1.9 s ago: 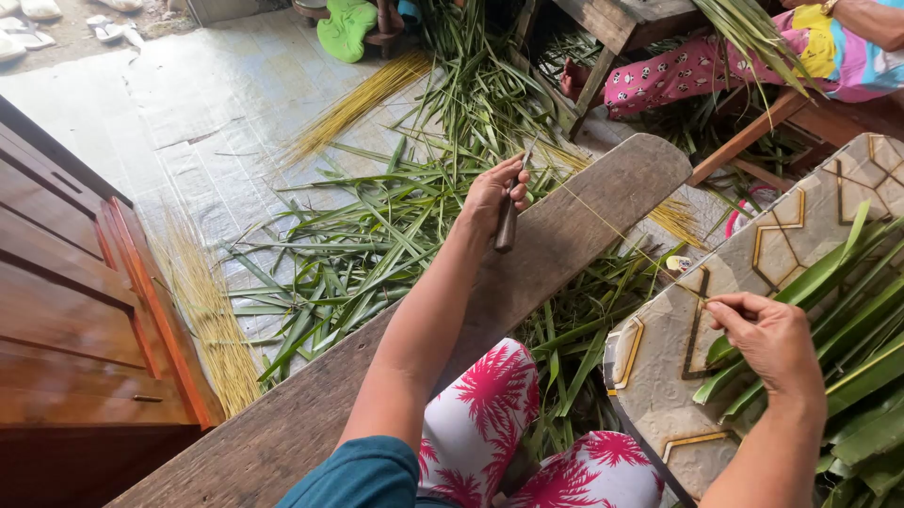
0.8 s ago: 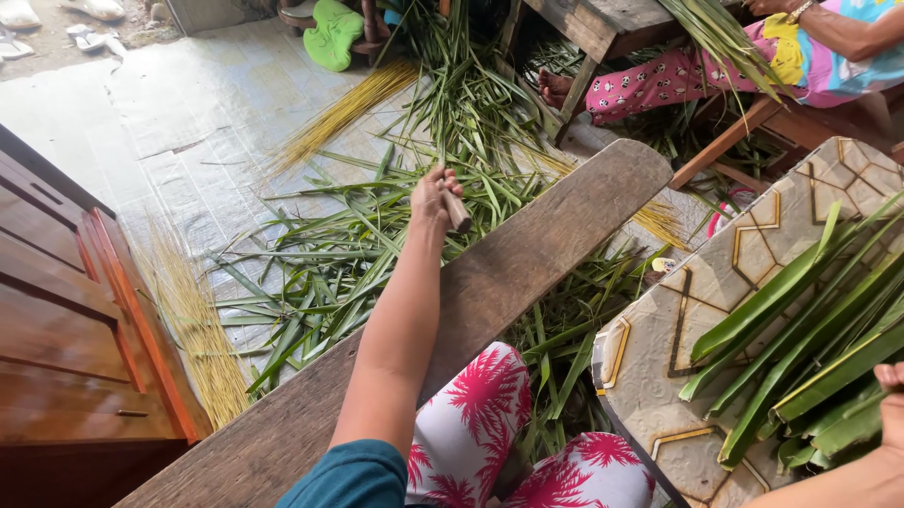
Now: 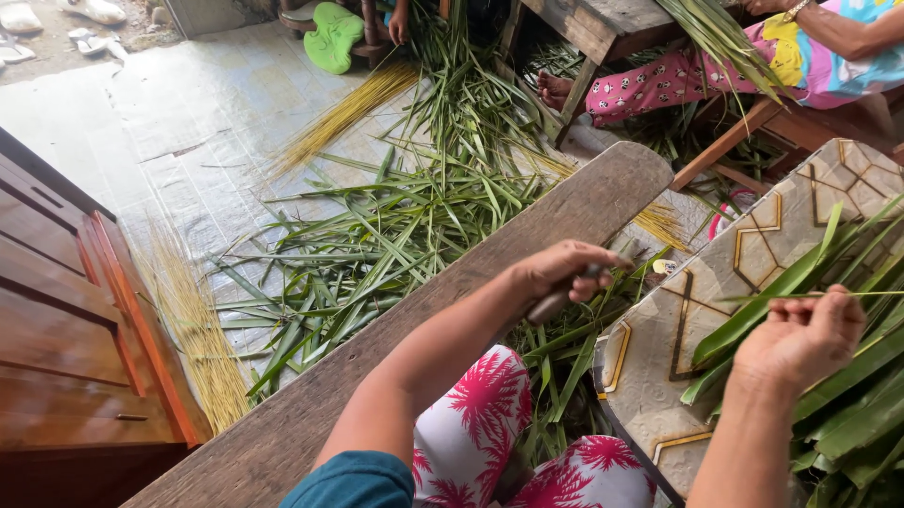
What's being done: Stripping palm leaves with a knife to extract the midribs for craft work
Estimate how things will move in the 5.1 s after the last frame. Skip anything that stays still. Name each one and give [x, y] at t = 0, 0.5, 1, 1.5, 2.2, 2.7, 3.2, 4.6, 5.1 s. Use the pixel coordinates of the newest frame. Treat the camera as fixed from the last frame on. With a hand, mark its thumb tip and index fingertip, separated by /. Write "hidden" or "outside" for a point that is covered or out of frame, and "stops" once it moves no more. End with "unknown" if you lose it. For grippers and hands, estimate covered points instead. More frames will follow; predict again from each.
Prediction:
wooden-handled knife: [572, 286] [583, 290] [572, 272] [575, 281] [591, 296] [565, 272] [533, 242] [596, 298] [572, 276]
thin palm midrib: [826, 295] [737, 305] [688, 293] [657, 299] [648, 285] [634, 284] [617, 284] [649, 284] [638, 286]
left hand: [611, 262]/[627, 265] [616, 257]/[626, 254] [597, 234]/[596, 243] [602, 248]/[610, 243] [616, 277]/[628, 268] [591, 238]/[598, 229] [557, 209]/[560, 194] [623, 279]/[633, 269] [601, 245]/[608, 237]
right hand: [836, 289]/[840, 296] [678, 276]/[675, 275] [696, 289]/[678, 273] [652, 296]/[648, 289] [652, 287]/[645, 285] [642, 290]/[634, 287] [629, 298]/[623, 297] [657, 291]/[655, 287] [646, 295]/[642, 291]

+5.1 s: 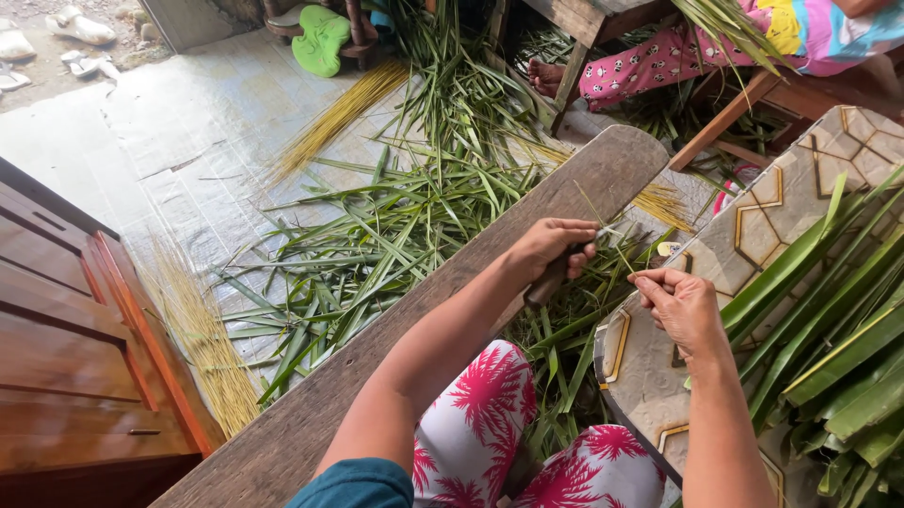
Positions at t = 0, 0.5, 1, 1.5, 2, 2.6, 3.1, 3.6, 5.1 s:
wooden-handled knife: [565, 264] [527, 232] [530, 235] [584, 278] [575, 269] [540, 234] [578, 272] [581, 267] [588, 274]
thin palm midrib: [630, 270] [614, 267] [612, 272] [647, 258] [637, 260] [620, 266] [646, 260] [638, 262] [638, 264]
left hand: [591, 231]/[598, 222] [549, 196]/[553, 188] [542, 191]/[544, 185] [611, 255]/[620, 241] [605, 235]/[614, 224] [551, 188]/[554, 177] [609, 239]/[617, 228] [609, 237]/[618, 229] [613, 249]/[621, 242]
right hand: [639, 278]/[635, 274] [630, 284]/[626, 281] [629, 286]/[624, 283] [660, 269]/[652, 268] [652, 270]/[643, 271] [635, 276]/[628, 278] [660, 269]/[649, 269] [650, 271]/[641, 274] [645, 277]/[640, 273]

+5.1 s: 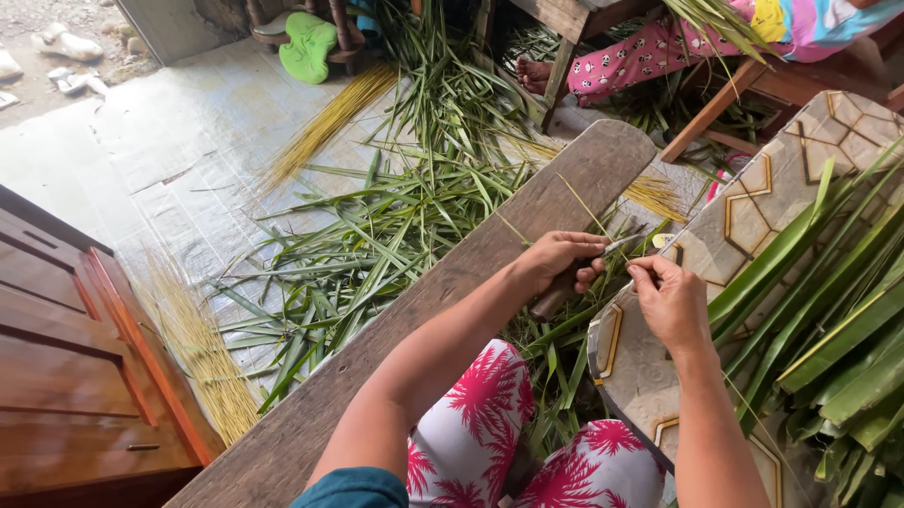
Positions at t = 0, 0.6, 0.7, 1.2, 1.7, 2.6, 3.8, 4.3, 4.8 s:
wooden-handled knife: [576, 271] [494, 224] [499, 223] [528, 231] [495, 223] [419, 175] [423, 172] [427, 178] [382, 210]
thin palm midrib: [624, 258] [628, 266] [641, 257] [644, 248] [656, 232] [595, 192] [441, 64] [458, 64] [415, 94]
left hand: [599, 244]/[607, 238] [501, 179]/[504, 171] [504, 183]/[507, 175] [545, 207]/[553, 187] [535, 193]/[526, 152] [423, 172]/[422, 173] [430, 175]/[431, 178] [437, 183]/[435, 187] [399, 216]/[397, 214]
right hand: [631, 271]/[627, 267] [644, 284]/[636, 279] [656, 277]/[649, 274] [656, 268]/[653, 268] [669, 261]/[667, 255] [710, 257]/[716, 255] [503, 211]/[515, 182] [587, 234]/[594, 211] [562, 296]/[567, 300]

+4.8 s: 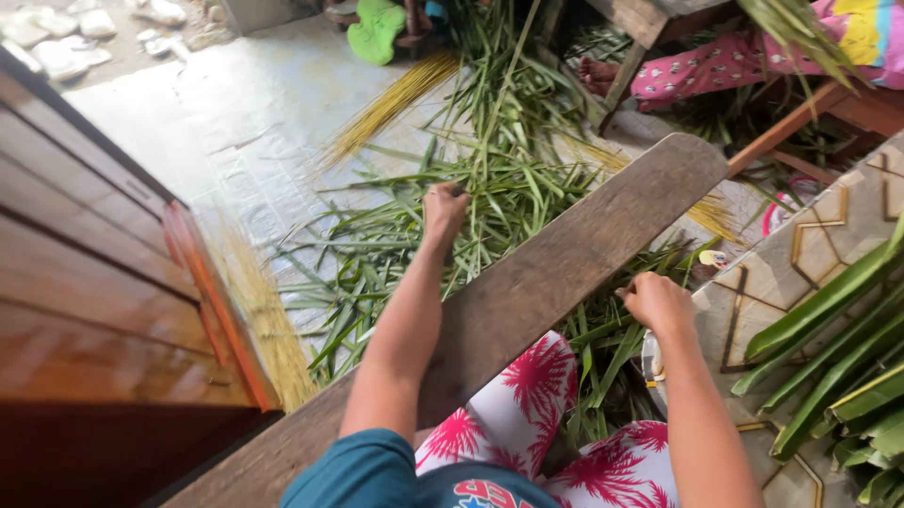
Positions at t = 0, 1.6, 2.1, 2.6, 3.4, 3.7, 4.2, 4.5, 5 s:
wooden-handled knife: [458, 192] [507, 276] [615, 295] [620, 286] [612, 275] [615, 275] [615, 281] stops
narrow green palm leaf: hidden hidden hidden hidden [887, 339] [887, 339] [887, 339] outside outside
left hand: [473, 199]/[470, 198] [553, 231]/[556, 230] [658, 264]/[660, 267] [655, 256]/[659, 258] [644, 255]/[653, 256] [653, 265]/[652, 264] [652, 267]/[653, 268] [651, 268]/[652, 268] [650, 275]/[656, 275]

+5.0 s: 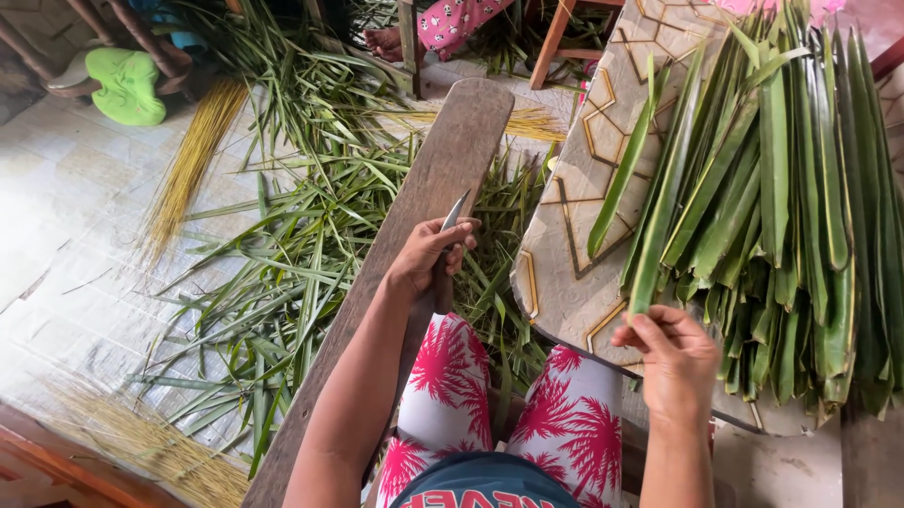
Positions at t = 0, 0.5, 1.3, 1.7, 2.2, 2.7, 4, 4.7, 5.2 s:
narrow green palm leaf: [667, 190] [606, 171] [672, 172] [640, 185] [646, 192] stops
broad green palm leaf with bent tip: [709, 176] [709, 176] [709, 176] [709, 176] [709, 176] [709, 176] [709, 176] [734, 165] [734, 157]
left hand: [466, 227]/[475, 224] [480, 234]/[486, 232] [483, 235]/[484, 231] [485, 235]/[486, 231] [480, 235]/[489, 230] [486, 234]/[488, 231] [484, 234]/[486, 230] [480, 235]/[484, 230] [476, 235]/[486, 230]
right hand: [637, 323]/[643, 310] [596, 323]/[603, 312] [622, 297]/[630, 291] [608, 295]/[615, 286] [683, 316]/[686, 311] [640, 320]/[663, 315] [678, 289]/[683, 277] [708, 267]/[716, 249] [707, 257]/[714, 249]

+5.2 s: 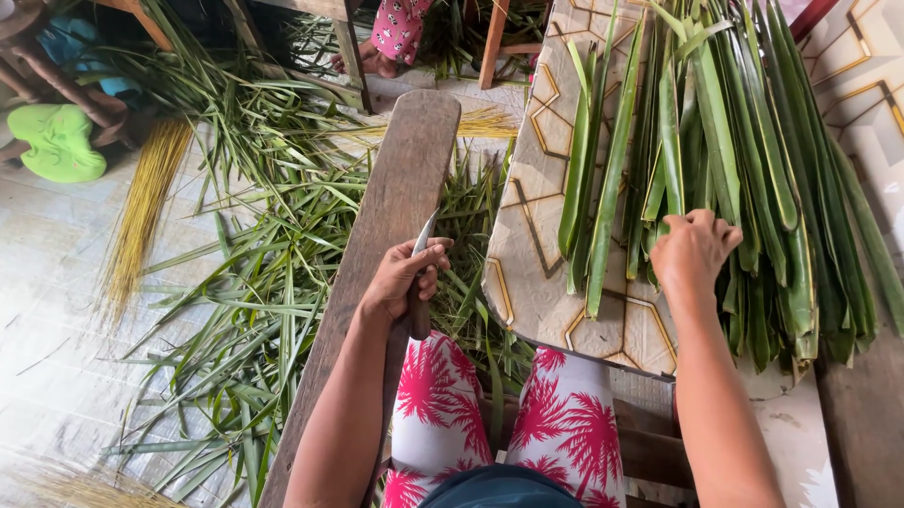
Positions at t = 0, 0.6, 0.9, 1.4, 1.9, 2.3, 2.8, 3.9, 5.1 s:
wooden-handled knife: [420, 275] [418, 275] [418, 276] [418, 276] [418, 276] [428, 289] [433, 322] [483, 338] [474, 331]
broad green palm leaf with bent tip: [671, 138] [694, 120] [714, 128] [665, 172] [601, 197] [548, 177] [398, 183] [398, 214] [389, 217]
left hand: [436, 249]/[446, 242] [438, 250]/[447, 244] [438, 250]/[446, 244] [439, 249]/[446, 244] [439, 251]/[447, 245] [451, 264]/[465, 254] [457, 281]/[454, 292] [486, 294]/[492, 282] [476, 282]/[476, 276]
right hand: [663, 236]/[668, 227] [685, 194]/[677, 209] [722, 208]/[705, 210] [650, 280]/[635, 278] [553, 359]/[539, 341] [518, 368]/[504, 351] [482, 349]/[474, 347] [514, 268]/[505, 284] [501, 292]/[509, 297]

